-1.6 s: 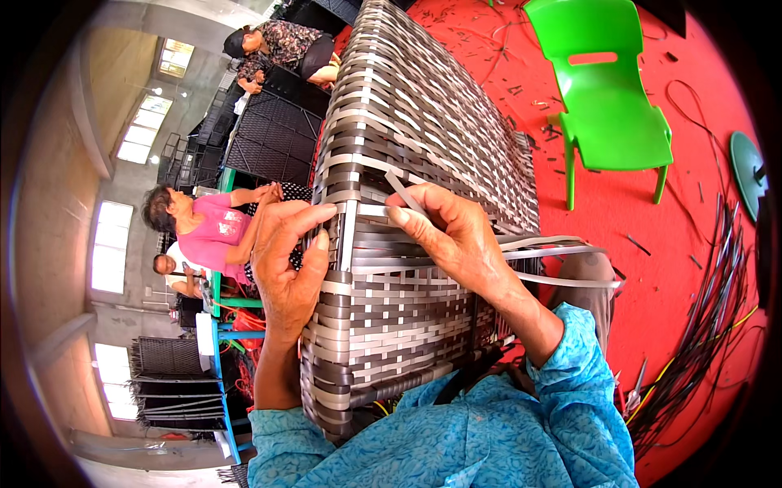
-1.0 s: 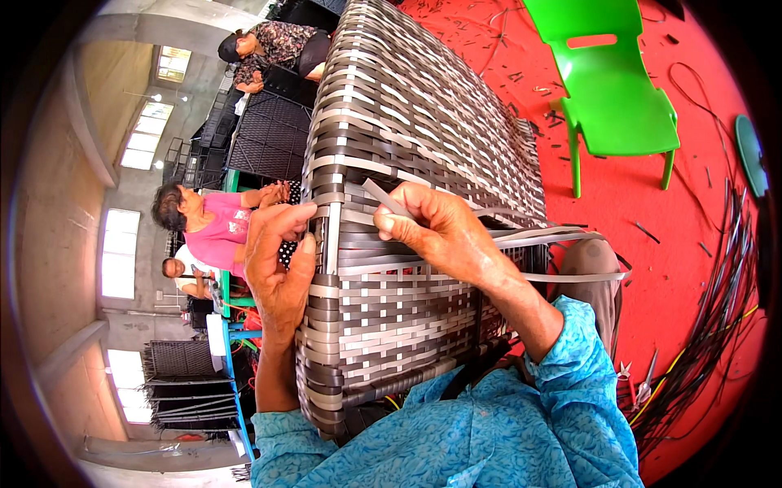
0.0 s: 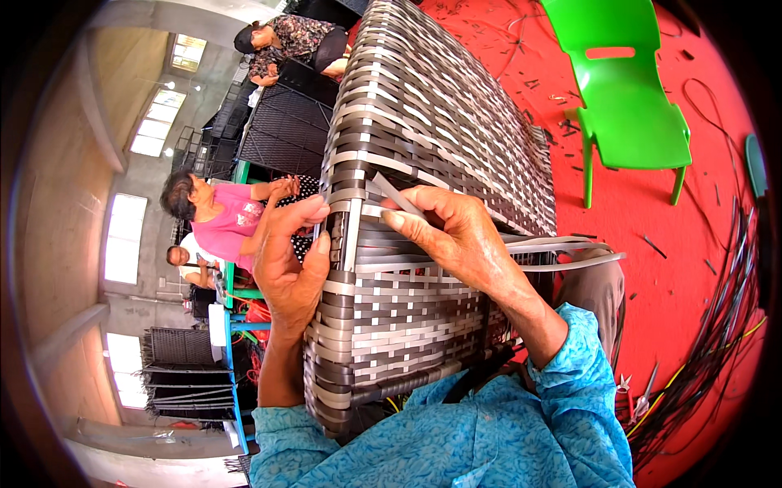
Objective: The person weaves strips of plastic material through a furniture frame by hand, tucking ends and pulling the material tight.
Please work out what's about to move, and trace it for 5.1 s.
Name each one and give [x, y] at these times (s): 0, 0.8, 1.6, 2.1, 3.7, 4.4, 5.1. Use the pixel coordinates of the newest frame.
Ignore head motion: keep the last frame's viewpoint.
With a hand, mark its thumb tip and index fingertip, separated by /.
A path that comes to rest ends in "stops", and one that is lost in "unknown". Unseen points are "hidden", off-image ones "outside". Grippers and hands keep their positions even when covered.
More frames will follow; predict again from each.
woven rattan furniture panel: [422, 220] [420, 226] [416, 221] [410, 218] [409, 205] [419, 214] [412, 216]
long grey plastic strip: [397, 199] [454, 221] [445, 207] [468, 169] [372, 251] [430, 230] [402, 176]
left hand: [324, 234]/[313, 198] [324, 235]/[314, 201] [332, 235]/[331, 215] [330, 235]/[335, 210] [332, 191]/[329, 200] [322, 184]/[328, 186] [310, 172]/[331, 159]
right hand: [392, 218]/[388, 208] [387, 213]/[384, 209] [381, 195]/[382, 199] [405, 202]/[440, 209] [376, 162]/[387, 205] [707, 209]/[707, 208] [528, 155]/[506, 141]

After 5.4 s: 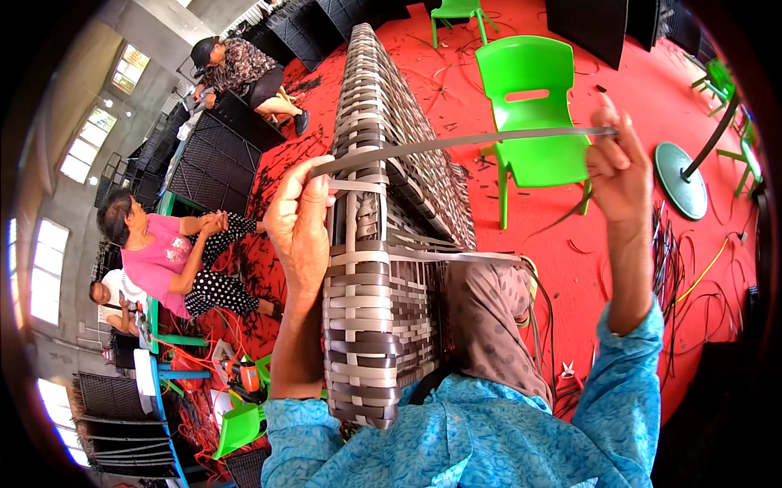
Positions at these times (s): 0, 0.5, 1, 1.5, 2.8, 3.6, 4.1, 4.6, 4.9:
long grey plastic strip: [464, 139] [478, 226] [475, 293] [389, 329] [420, 272] [388, 233] [373, 214] [362, 197] [362, 208]
left hand: [318, 174]/[327, 156] [303, 176]/[313, 165] [297, 176]/[313, 168] [288, 195]/[304, 183] [407, 291]/[409, 262] [345, 228]/[344, 195] [349, 227]/[343, 193] [341, 180]/[335, 198] [335, 201]/[330, 203]
right hand: [636, 119]/[618, 106] [692, 276]/[690, 279] [695, 347]/[691, 343] [647, 226]/[639, 216] [436, 268]/[425, 257] unknown

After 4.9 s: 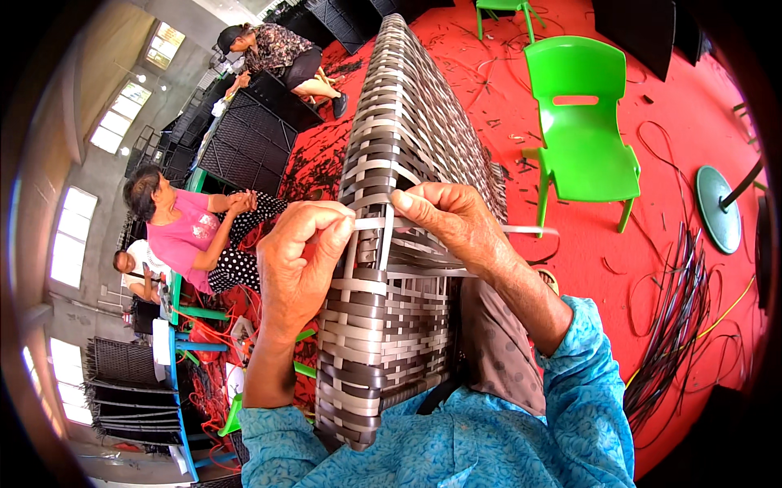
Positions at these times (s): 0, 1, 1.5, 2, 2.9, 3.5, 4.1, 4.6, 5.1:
woven rattan furniture panel: [403, 232] [404, 237] [421, 228] [432, 225] [434, 221] [413, 234] [416, 227] [409, 231] [429, 223]
long grey plastic strip: [376, 223] [314, 191] [368, 200] [384, 199] [352, 163] [293, 160] [355, 177] [341, 203] [392, 217]
left hand: [347, 216]/[342, 217] [270, 184]/[292, 184] [347, 227]/[349, 215] [355, 235]/[361, 216] [358, 235]/[363, 212] [361, 240]/[360, 228] [359, 243]/[348, 221] [322, 191]/[334, 196] [351, 207]/[360, 230]
right hand: [399, 197]/[393, 216] [344, 188]/[358, 191] [388, 172]/[410, 192] [402, 168]/[422, 190] [383, 160]/[402, 183] [322, 169]/[333, 179] [380, 169]/[397, 188] [350, 207]/[359, 196] [451, 235]/[435, 206]

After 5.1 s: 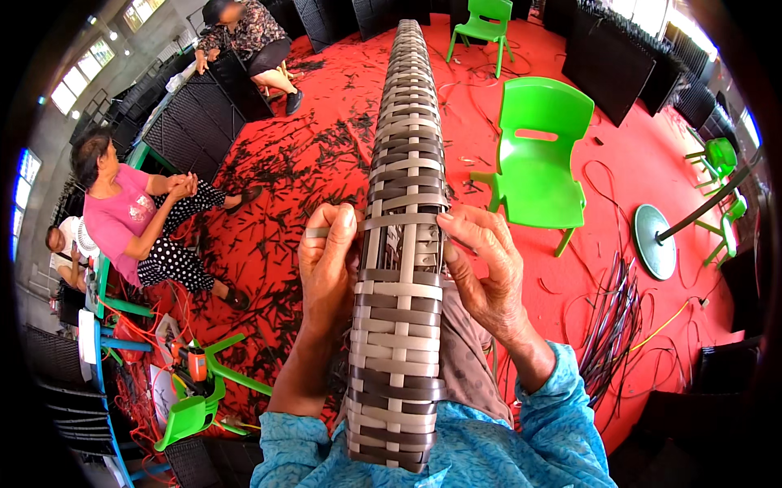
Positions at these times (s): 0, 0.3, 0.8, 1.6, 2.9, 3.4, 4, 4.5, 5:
woven rattan furniture panel: [403, 232] [400, 233] [414, 241] [422, 248] [392, 234] [382, 240] [376, 238] [378, 235] [407, 223]
long grey plastic strip: [391, 221] [386, 222] [338, 223] [484, 249] [370, 136] [353, 147] [408, 200] [450, 163] [496, 144]
left hand: [348, 205]/[354, 231] [336, 208]/[345, 233] [258, 223]/[278, 230] [351, 249]/[335, 202] [334, 251]/[336, 210] [330, 253]/[334, 215] [322, 256]/[330, 221] [316, 211]/[306, 185] [360, 200]/[365, 193]
right hand: [447, 245]/[444, 215] [434, 257]/[438, 217] [418, 256]/[416, 238] [467, 232]/[449, 219] [338, 228]/[324, 227] [339, 232]/[325, 231] [338, 264]/[328, 262] [412, 191]/[377, 228] [460, 178]/[418, 192]

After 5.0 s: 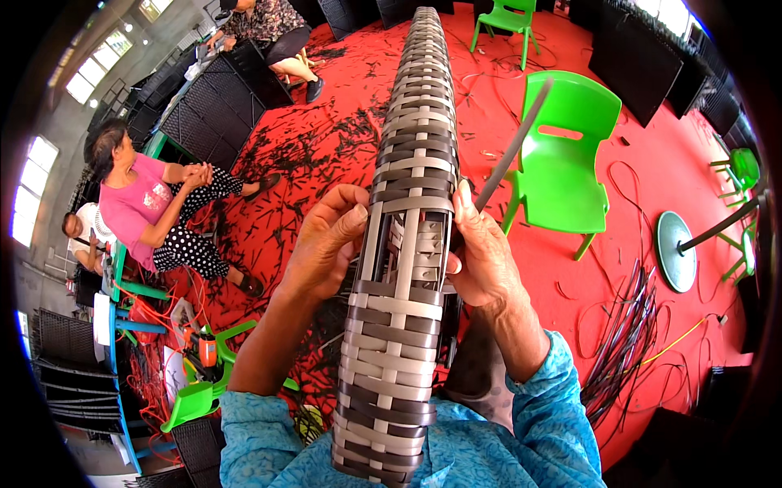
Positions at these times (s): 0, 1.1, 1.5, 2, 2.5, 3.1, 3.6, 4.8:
woven rattan furniture panel: [409, 232] [468, 244] [463, 248] [457, 246] [446, 230] [447, 228] [439, 235] [431, 244]
long grey plastic strip: [511, 149] [567, 164] [562, 154] [542, 147] [554, 209] [596, 220] [533, 164] [546, 159]
left hand: [360, 205]/[368, 196] [440, 224]/[435, 181] [430, 225]/[428, 183] [437, 214]/[445, 198] [437, 221]/[449, 214] [428, 221]/[441, 213] [442, 213]/[422, 192] [414, 201]/[429, 188]
right hand: [468, 185]/[422, 198] [532, 189]/[483, 213] [534, 189]/[482, 216] [512, 190]/[464, 203] [504, 217]/[472, 203] [494, 230]/[489, 213] [476, 209]/[471, 213] [458, 206]/[458, 195]

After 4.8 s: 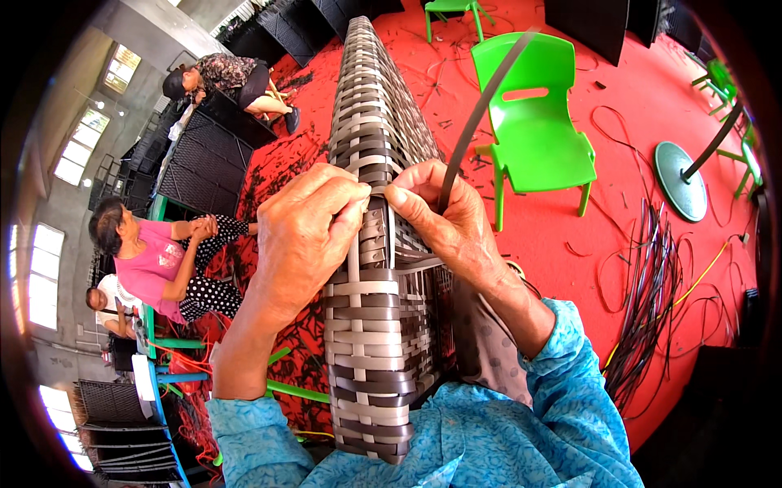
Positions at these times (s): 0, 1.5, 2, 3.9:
woven rattan furniture panel: [381, 232] [385, 244] [387, 247] hidden
long grey plastic strip: [470, 122] [390, 112] [426, 103] hidden
right hand: [397, 191]/[399, 182] [393, 204]/[379, 180] [389, 194]/[381, 178] [548, 322]/[548, 323]

